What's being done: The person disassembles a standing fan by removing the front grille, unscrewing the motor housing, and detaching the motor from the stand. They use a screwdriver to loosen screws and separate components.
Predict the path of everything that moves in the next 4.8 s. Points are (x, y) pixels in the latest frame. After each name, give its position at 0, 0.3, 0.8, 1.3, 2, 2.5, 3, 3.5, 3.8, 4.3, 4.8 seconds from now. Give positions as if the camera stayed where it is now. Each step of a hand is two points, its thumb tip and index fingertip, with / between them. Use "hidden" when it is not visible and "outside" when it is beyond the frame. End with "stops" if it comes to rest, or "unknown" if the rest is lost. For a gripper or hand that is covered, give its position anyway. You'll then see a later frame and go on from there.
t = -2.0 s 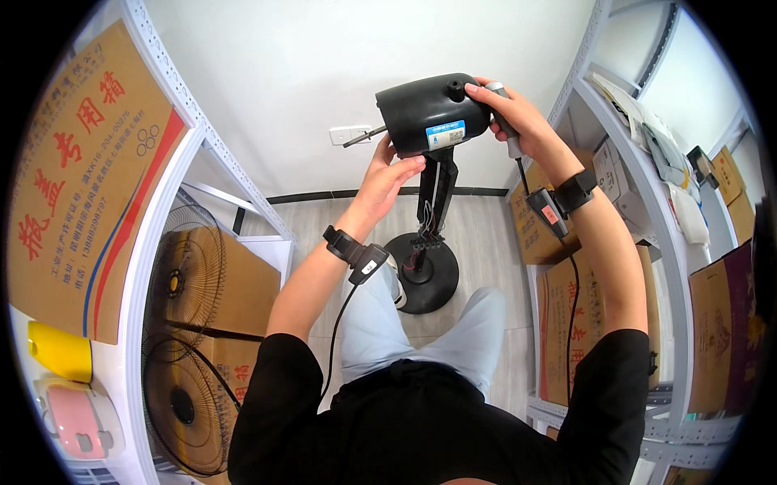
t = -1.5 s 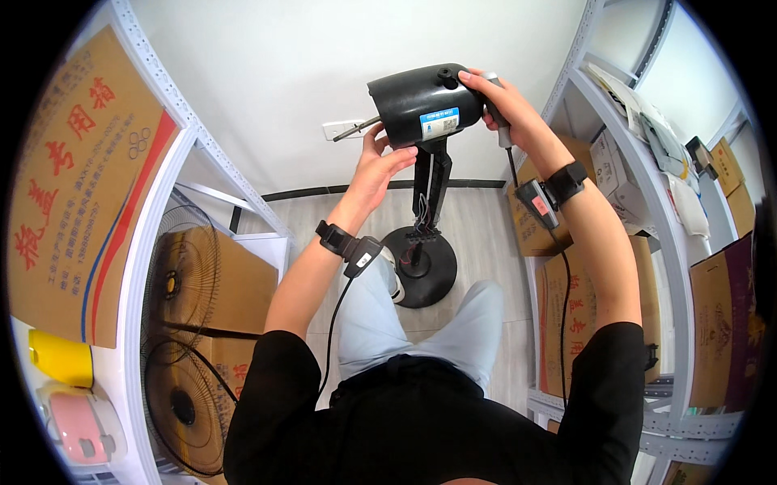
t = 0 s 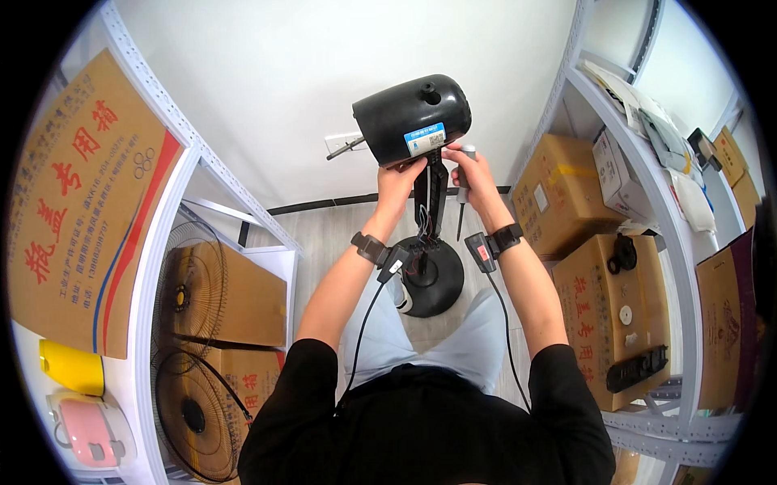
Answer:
black motor cover with blue label: (413, 119) (409, 119) (420, 115) (423, 111) (418, 119) (418, 128) (421, 132) (429, 121) (457, 103) (461, 97) (525, 122)
gray and white screwdriver: (463, 189) (477, 167) (466, 173) (466, 162) (469, 165) (474, 171) (478, 174) (484, 162) (496, 156) (490, 149) (523, 180)
black standing fan with motor: (430, 200) (427, 201) (429, 200) (431, 200) (431, 201) (431, 205) (432, 205) (435, 200) (431, 194) (430, 198) (422, 179)
left hand: (426, 163)/(418, 148) (405, 171)/(379, 145) (420, 144)/(417, 79) (428, 145)/(435, 80) (433, 93)/(435, 63) (432, 106)/(430, 101) (433, 108)/(438, 102) (451, 91)/(447, 100) (490, 74)/(469, 80) (445, 115)/(447, 57) (515, 134)/(521, 71)
right hand: (449, 152)/(447, 147) (471, 117)/(462, 110) (465, 119)/(458, 108) (468, 109)/(466, 102) (460, 127)/(476, 112) (461, 135)/(476, 115) (462, 130)/(477, 114) (477, 108)/(483, 100) (515, 98)/(499, 102) (511, 87)/(501, 91) (568, 140)/(548, 144)

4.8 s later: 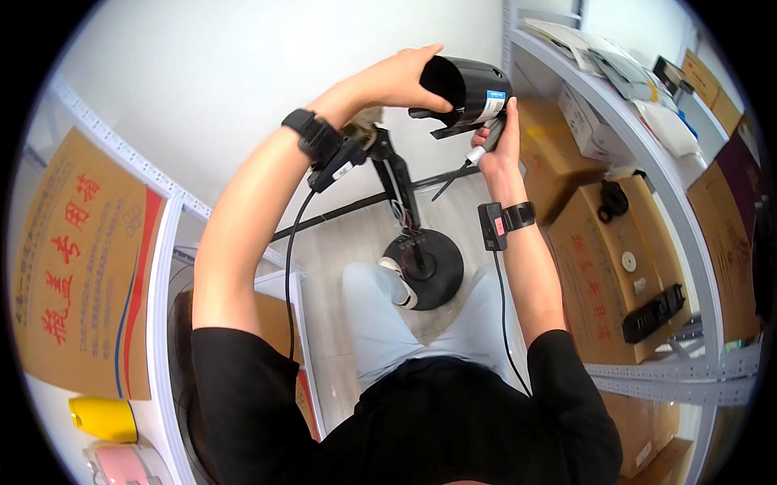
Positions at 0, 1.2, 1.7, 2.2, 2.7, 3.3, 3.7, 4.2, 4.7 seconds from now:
black motor cover with blue label: (465, 93) (522, 122) (535, 118) stops
gray and white screwdriver: (478, 150) (546, 150) (550, 136) (554, 141) (511, 137) (403, 159) (401, 161) (400, 180) (386, 185)
black standing fan with motor: (396, 188) (396, 188) (396, 188) (396, 188) (396, 188) (392, 192) (394, 202) (402, 199) (384, 200)
left hand: (448, 107)/(442, 46) (506, 153)/(487, 115) (478, 204)/(469, 173) (476, 214)/(469, 183) (468, 193)/(461, 167) (347, 170)/(314, 170) (372, 138)/(302, 123) (355, 129)/(315, 93) (323, 139)/(290, 107)
right hand: (513, 98)/(494, 108) (536, 145)/(540, 147) (544, 135)/(553, 134) (547, 136)/(556, 141) (495, 122)/(498, 119) (383, 169)/(381, 152) (385, 172)/(386, 153) (391, 186)/(403, 157) (379, 192)/(385, 164)

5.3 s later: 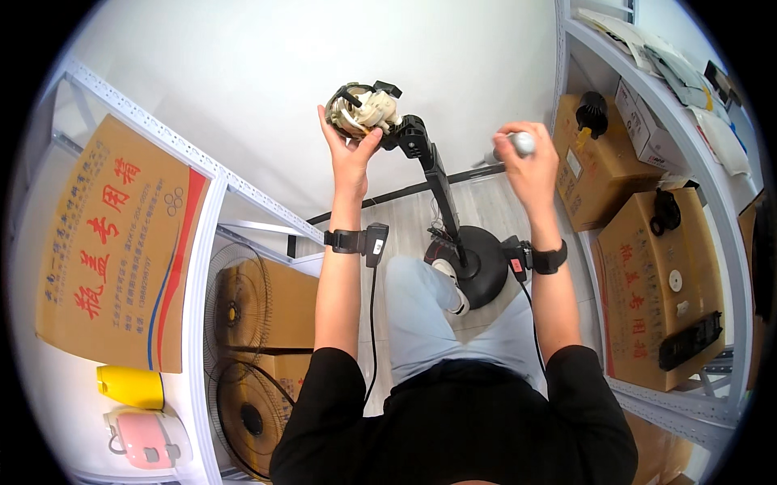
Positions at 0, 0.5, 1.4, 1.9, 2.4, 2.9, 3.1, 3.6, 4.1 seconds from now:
gray and white screwdriver: (507, 149) (510, 131) (491, 171) (455, 178) (457, 180) (453, 190) (464, 191) (482, 186) (513, 136)
black standing fan with motor: (437, 184) (436, 183) (437, 186) (439, 201) (449, 204) (430, 212) (432, 210) (424, 208) (419, 211)
left hand: (378, 131)/(322, 108) (380, 132)/(325, 110) (436, 147)/(394, 139) (434, 153)/(410, 143) (445, 167)/(445, 145) (421, 182)/(425, 153) (410, 168)/(410, 136) (383, 119)/(360, 77) (412, 120)/(363, 86)
right hand: (490, 134)/(503, 132) (538, 132)/(526, 127) (463, 156)/(466, 150) (437, 186)/(433, 154) (433, 192)/(464, 162) (428, 193)/(451, 180) (440, 191)/(456, 181) (452, 170)/(459, 170) (536, 145)/(538, 128)

